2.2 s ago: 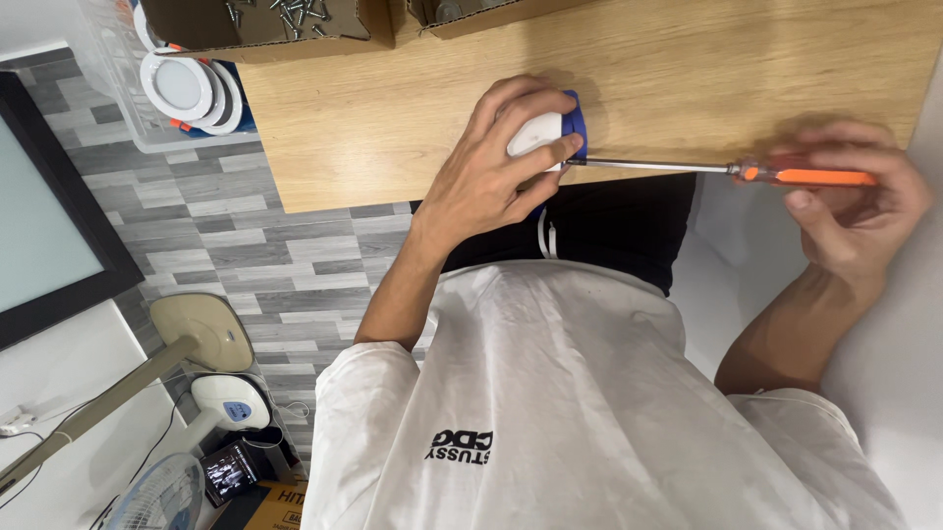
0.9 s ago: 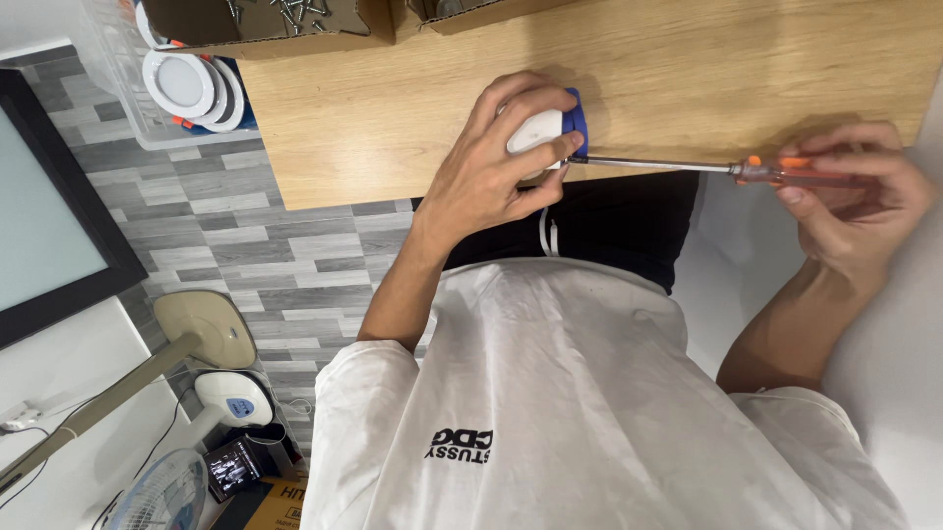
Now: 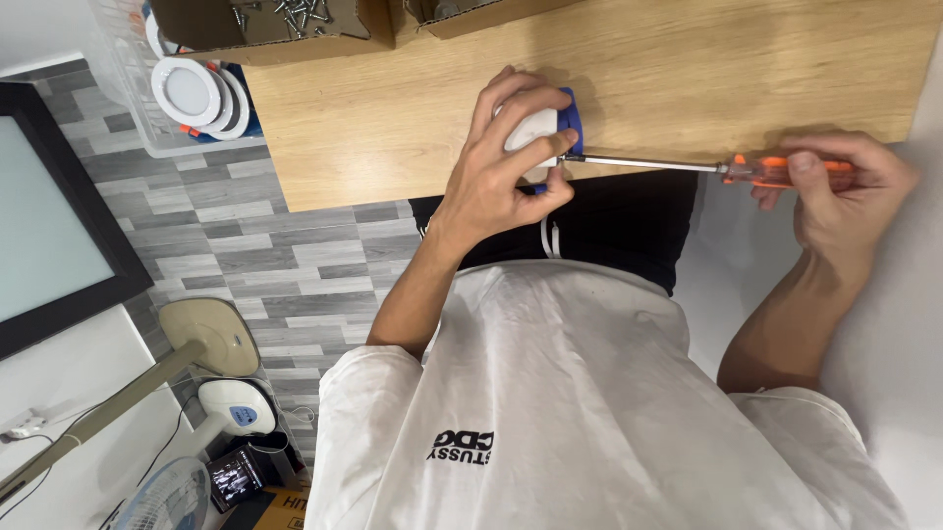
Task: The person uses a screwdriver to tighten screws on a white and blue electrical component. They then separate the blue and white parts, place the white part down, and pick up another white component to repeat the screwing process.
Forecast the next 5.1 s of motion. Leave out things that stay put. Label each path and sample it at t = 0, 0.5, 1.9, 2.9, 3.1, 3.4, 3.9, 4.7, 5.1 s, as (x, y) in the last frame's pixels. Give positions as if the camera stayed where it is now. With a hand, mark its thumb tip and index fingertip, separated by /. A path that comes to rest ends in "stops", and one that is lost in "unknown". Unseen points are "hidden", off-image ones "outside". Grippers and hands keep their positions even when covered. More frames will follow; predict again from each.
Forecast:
orange-handled screwdriver: (718, 169) (721, 168) (775, 133) (706, 94) (676, 91) (682, 93) (678, 99) stops
blue socket with flip lid: (569, 122) (578, 134) (553, 160) (565, 145) (565, 139) (566, 137) (557, 134) (571, 170) (581, 184)
white plastic socket housing: (532, 135) (537, 145) (514, 163) (546, 156) (545, 151) (533, 149) (526, 146) (535, 158) (540, 164)
left hand: (557, 159)/(568, 144) (565, 157)/(573, 149) (436, 96)/(425, 81) (602, 197)/(593, 86) (579, 171)/(577, 93) (599, 180)/(587, 88) (593, 187)/(574, 76) (592, 235)/(614, 147) (601, 247)/(621, 165)
right hand: (794, 146)/(787, 142) (820, 140)/(788, 142) (840, 162)/(852, 153) (766, 106)/(793, 88) (731, 104)/(744, 93) (741, 103)/(758, 88) (595, 162)/(616, 95) (625, 156)/(625, 105) (618, 143)/(625, 123)

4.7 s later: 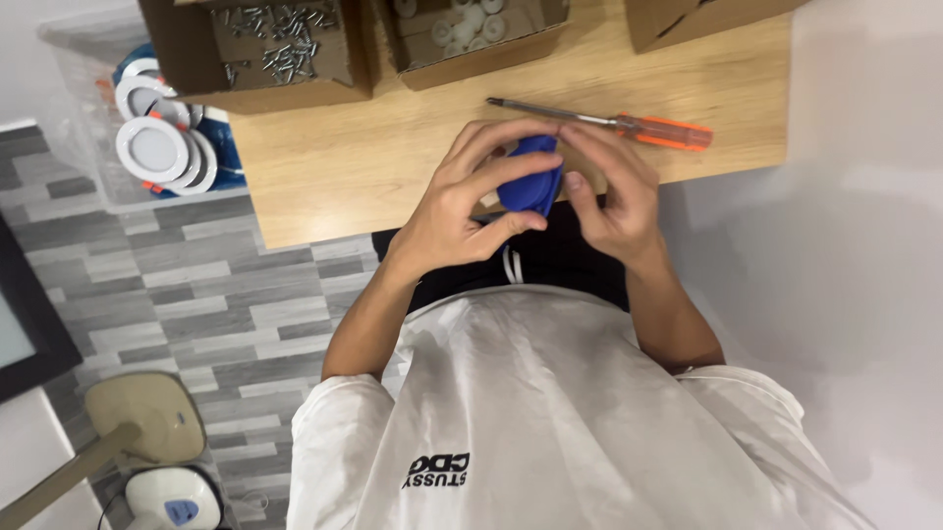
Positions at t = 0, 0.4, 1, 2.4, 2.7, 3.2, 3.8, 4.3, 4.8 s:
orange-handled screwdriver: (604, 121) (604, 121) (604, 121) (577, 200) (578, 199) (561, 211) (562, 201) (551, 206) (558, 198)
blue socket with flip lid: (530, 177) (539, 189) (539, 179) (453, 176) (459, 184) (462, 184) (444, 166) (453, 173) (467, 161)
left hand: (554, 224)/(563, 152) (562, 236)/(570, 166) (559, 222)/(552, 150) (422, 141)/(461, 150) (436, 150)/(469, 158) (445, 139)/(476, 162) (415, 128)/(451, 144) (419, 132)/(459, 148) (447, 113)/(480, 144)
right hand: (572, 169)/(567, 128) (565, 161)/(569, 142) (570, 173)/(564, 155) (598, 187)/(555, 190) (594, 185)/(548, 196) (562, 206)/(535, 195) (568, 195)/(537, 184) (578, 193)/(527, 193) (582, 188)/(531, 187)

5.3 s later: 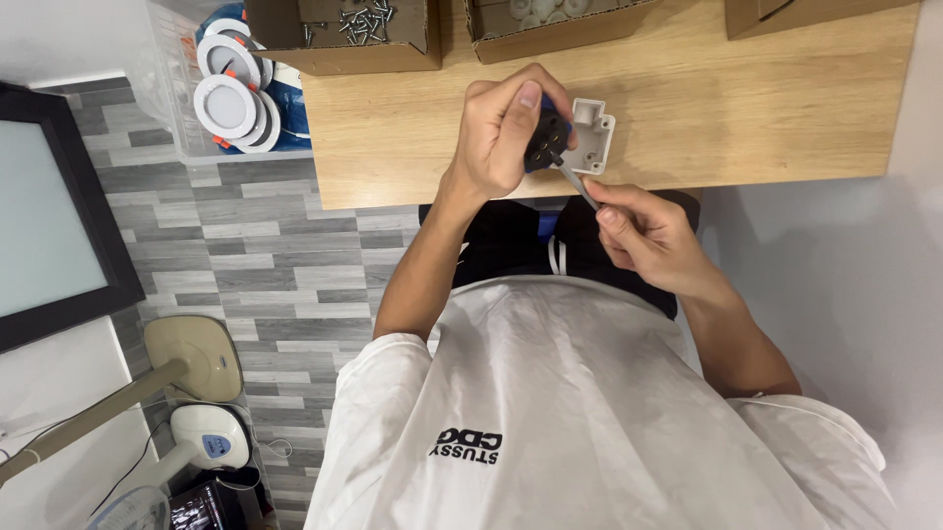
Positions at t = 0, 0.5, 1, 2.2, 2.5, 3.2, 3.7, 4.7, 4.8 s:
orange-handled screwdriver: (604, 216) (603, 200) (603, 203) (586, 216) (620, 210) (649, 200) stops
blue socket with flip lid: (547, 138) (503, 126) (522, 138) (524, 137) (489, 123) (531, 133) (533, 140) (539, 157) (538, 153)
left hand: (536, 87)/(565, 119) (469, 79)/(519, 98) (492, 89)/(550, 112) (491, 104)/(541, 114) (446, 87)/(500, 87) (481, 151)/(519, 76) (537, 205)/(509, 96) (592, 183)/(548, 96) (569, 190)/(552, 102)
right hand: (606, 217)/(588, 184) (607, 198)/(586, 176) (617, 194)/(584, 183) (589, 225)/(573, 185) (622, 216)/(612, 174) (656, 206)/(633, 170) (657, 209)/(626, 186) (641, 205)/(618, 183) (638, 205)/(619, 184)

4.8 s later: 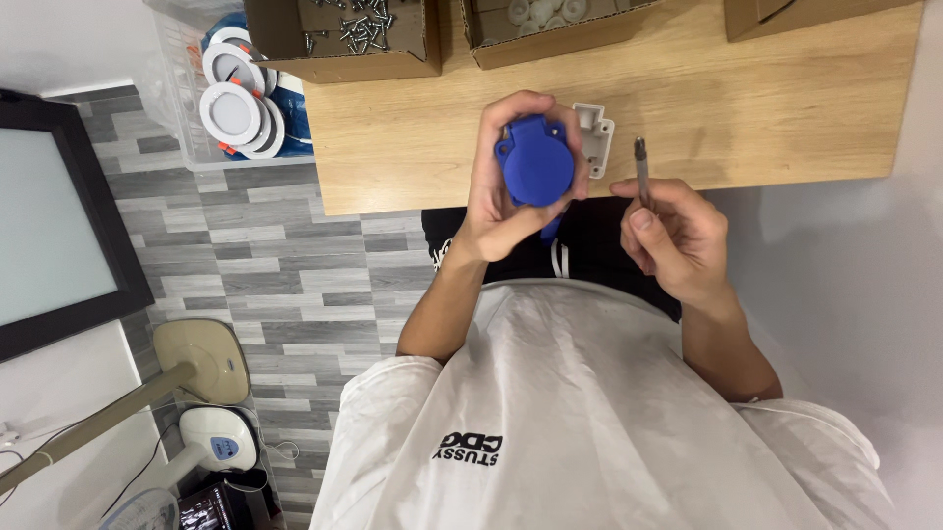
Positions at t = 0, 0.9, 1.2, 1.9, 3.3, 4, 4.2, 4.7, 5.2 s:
orange-handled screwdriver: (647, 209) (631, 205) (633, 208) (684, 138) (662, 219) (682, 216) (679, 222) (683, 228) (691, 223)
blue socket with flip lid: (535, 162) (564, 179) (572, 188) (571, 192) (581, 200) (584, 194) (590, 196) (593, 196) (597, 184)
left hand: (566, 198)/(547, 112) (531, 158)/(586, 119) (536, 148)/(595, 113) (541, 145)/(609, 138) (551, 150)/(602, 137) (604, 233)/(587, 141) (611, 219)/(597, 150) (604, 218)/(602, 146) (604, 209)/(607, 150)
right hand: (637, 211)/(618, 190) (553, 220)/(591, 162) (570, 218)/(578, 167) (674, 119)/(640, 171) (577, 235)/(609, 169) (636, 204)/(629, 153) (626, 202)/(626, 161) (624, 196)/(627, 162) (624, 198)/(634, 167)

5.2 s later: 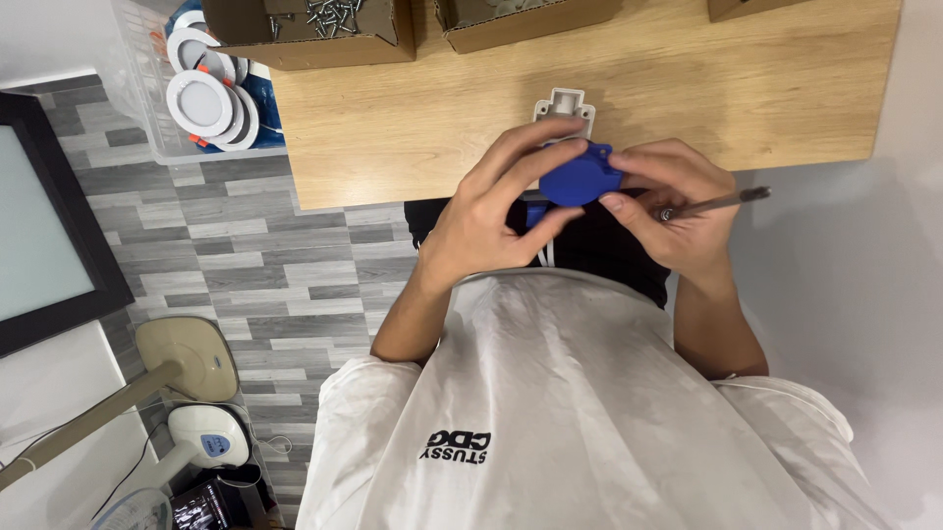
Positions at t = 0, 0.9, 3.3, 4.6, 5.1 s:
orange-handled screwdriver: (675, 213) (679, 213) (699, 66) (705, 60) (705, 60)
white plastic socket housing: (564, 121) (564, 121) (564, 121) (582, 138) (574, 144)
right hand: (608, 189)/(617, 157) (610, 190)/(617, 161) (660, 55)/(649, 50) (579, 168)/(626, 92) (570, 178)/(609, 123)

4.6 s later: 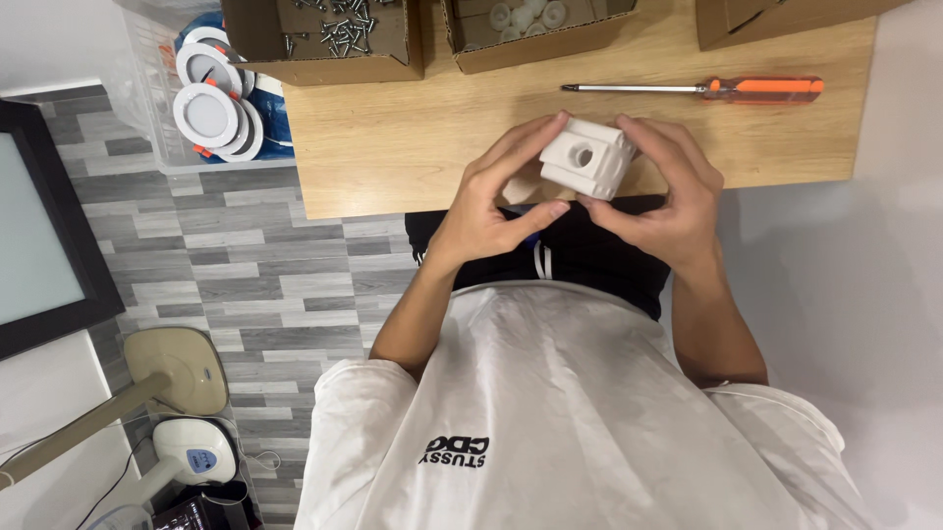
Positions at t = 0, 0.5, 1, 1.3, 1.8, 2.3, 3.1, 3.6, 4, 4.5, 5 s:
white plastic socket housing: (586, 159) (577, 165) (585, 184) (593, 178) (580, 171) (573, 193) (567, 181) (582, 172) (585, 164) (576, 173) (578, 177)
left hand: (568, 203)/(563, 120) (573, 203)/(555, 110) (566, 211)/(588, 159) (568, 225)/(562, 122) (592, 233)/(565, 117) (540, 206)/(577, 151) (573, 220)/(565, 139) (568, 220)/(569, 120) (573, 213)/(573, 164) (573, 223)/(531, 211) (545, 186)/(537, 131)
right hand: (580, 187)/(625, 117) (571, 196)/(609, 145) (603, 203)/(612, 129) (591, 215)/(625, 163) (574, 207)/(580, 194) (558, 220)/(615, 143) (587, 247)/(602, 126) (581, 219)/(617, 126) (627, 209)/(611, 145) (581, 207)/(597, 140) (558, 206)/(587, 145)

